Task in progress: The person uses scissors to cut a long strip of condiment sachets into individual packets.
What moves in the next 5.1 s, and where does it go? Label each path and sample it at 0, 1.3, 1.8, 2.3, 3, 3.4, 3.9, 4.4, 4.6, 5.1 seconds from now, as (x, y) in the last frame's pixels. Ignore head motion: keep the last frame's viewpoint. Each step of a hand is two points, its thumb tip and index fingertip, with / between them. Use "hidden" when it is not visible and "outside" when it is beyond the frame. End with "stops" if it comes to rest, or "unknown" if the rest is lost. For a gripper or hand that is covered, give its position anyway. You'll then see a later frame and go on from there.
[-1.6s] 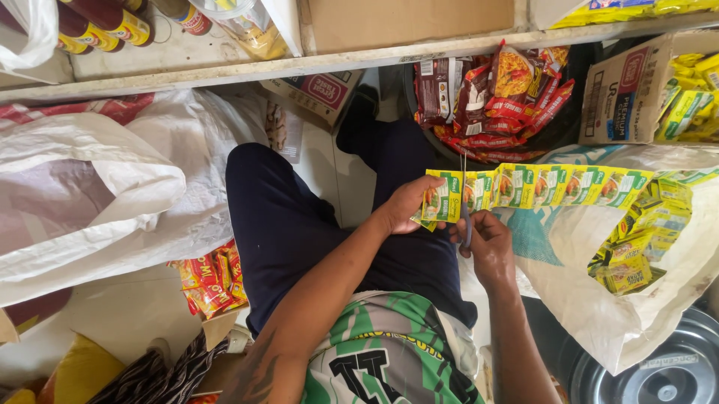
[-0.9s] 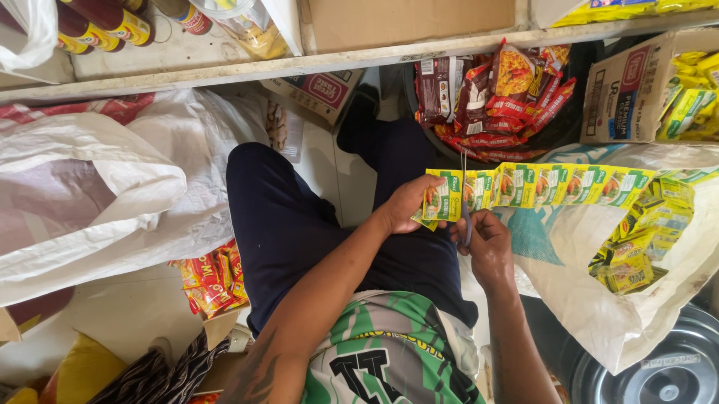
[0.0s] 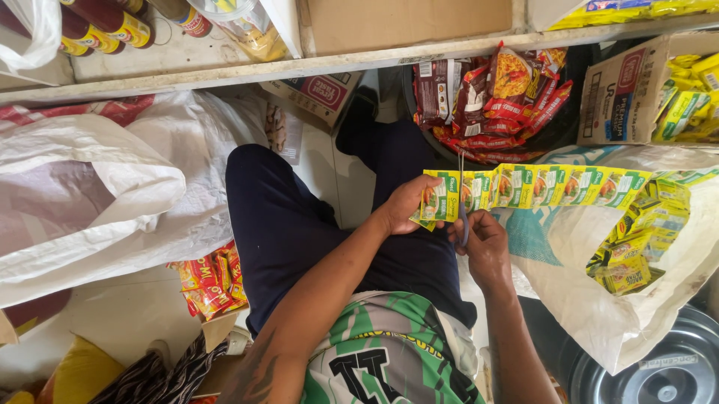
gray-handled scissors: (462, 208) (465, 207) (474, 212) (490, 236) (479, 241) (470, 242) (478, 230) (481, 240) (496, 228) (495, 223)
long strip of yellow-green sachets: (539, 186) (540, 186) (546, 185) (553, 184) (553, 184) (547, 179) (551, 182) (557, 175) (568, 182) (562, 179)
small stack of yellow-green sachets: (425, 218) (426, 215) (435, 189) (448, 181) (449, 178) (442, 176) (446, 186) (449, 185) (466, 204) (467, 218)
left hand: (437, 177)/(455, 191) (436, 176)/(454, 188) (451, 186)/(461, 183) (465, 178)/(472, 175) (467, 173)/(471, 168) (458, 173)/(465, 170) (463, 182)/(471, 178) (465, 182)/(473, 180) (481, 202)/(489, 201) (474, 186)/(484, 176)
right hand: (460, 221)/(463, 229) (462, 221)/(465, 226) (477, 227)/(473, 228) (491, 253)/(484, 252) (479, 257)/(471, 261) (472, 259)/(464, 265) (475, 241)/(472, 240) (462, 265)/(473, 242) (480, 237)/(497, 223) (482, 233)/(502, 221)

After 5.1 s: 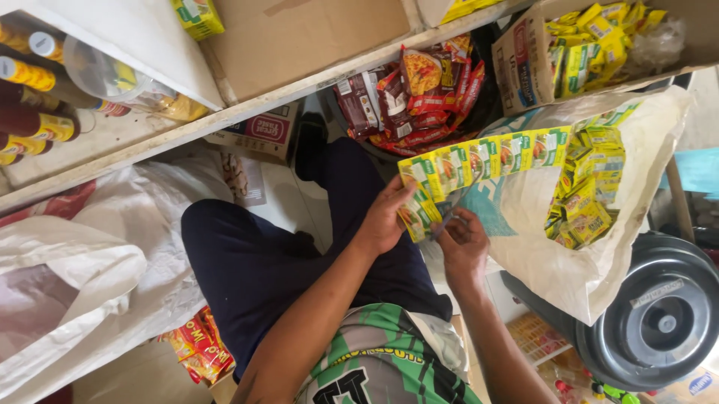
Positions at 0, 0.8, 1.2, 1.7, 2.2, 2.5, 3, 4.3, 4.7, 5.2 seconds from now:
gray-handled scissors: (447, 213) (557, 198) (482, 236) (439, 250) (434, 254) (428, 253) (422, 231) stops
small stack of yellow-green sachets: (418, 215) (515, 208) stops
left hand: (413, 185)/(421, 172) (415, 182)/(419, 179) (414, 181)/(422, 182) (403, 184)/(414, 180) (388, 182)/(401, 178) (389, 177)/(407, 177) stops
right hand: (437, 226)/(454, 209) (552, 212)/(564, 199) (482, 244)/(486, 225) (435, 270)/(433, 252) (432, 277)/(427, 258) (431, 271)/(424, 256) (423, 249)/(416, 234) (424, 247)/(417, 228) stops

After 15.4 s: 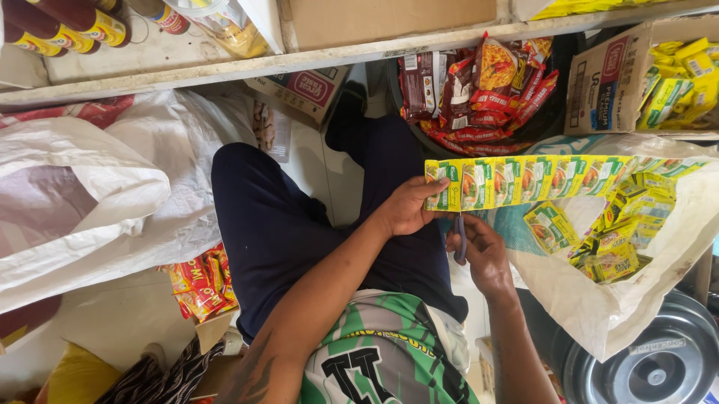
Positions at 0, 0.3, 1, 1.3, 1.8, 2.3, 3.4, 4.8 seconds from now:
left hand: (444, 179)/(457, 184) (444, 179)/(457, 183) (444, 179)/(457, 185) (445, 180)/(458, 185) (452, 179)/(464, 167) (457, 177)/(471, 181) (449, 176)/(464, 180) (448, 177)/(463, 179)
right hand: (456, 235)/(452, 218) (455, 235)/(453, 217) (456, 234)/(454, 216) (456, 235)/(454, 216) (456, 235)/(453, 217) (461, 237)/(458, 219) (461, 230)/(465, 225) (457, 229)/(464, 232)

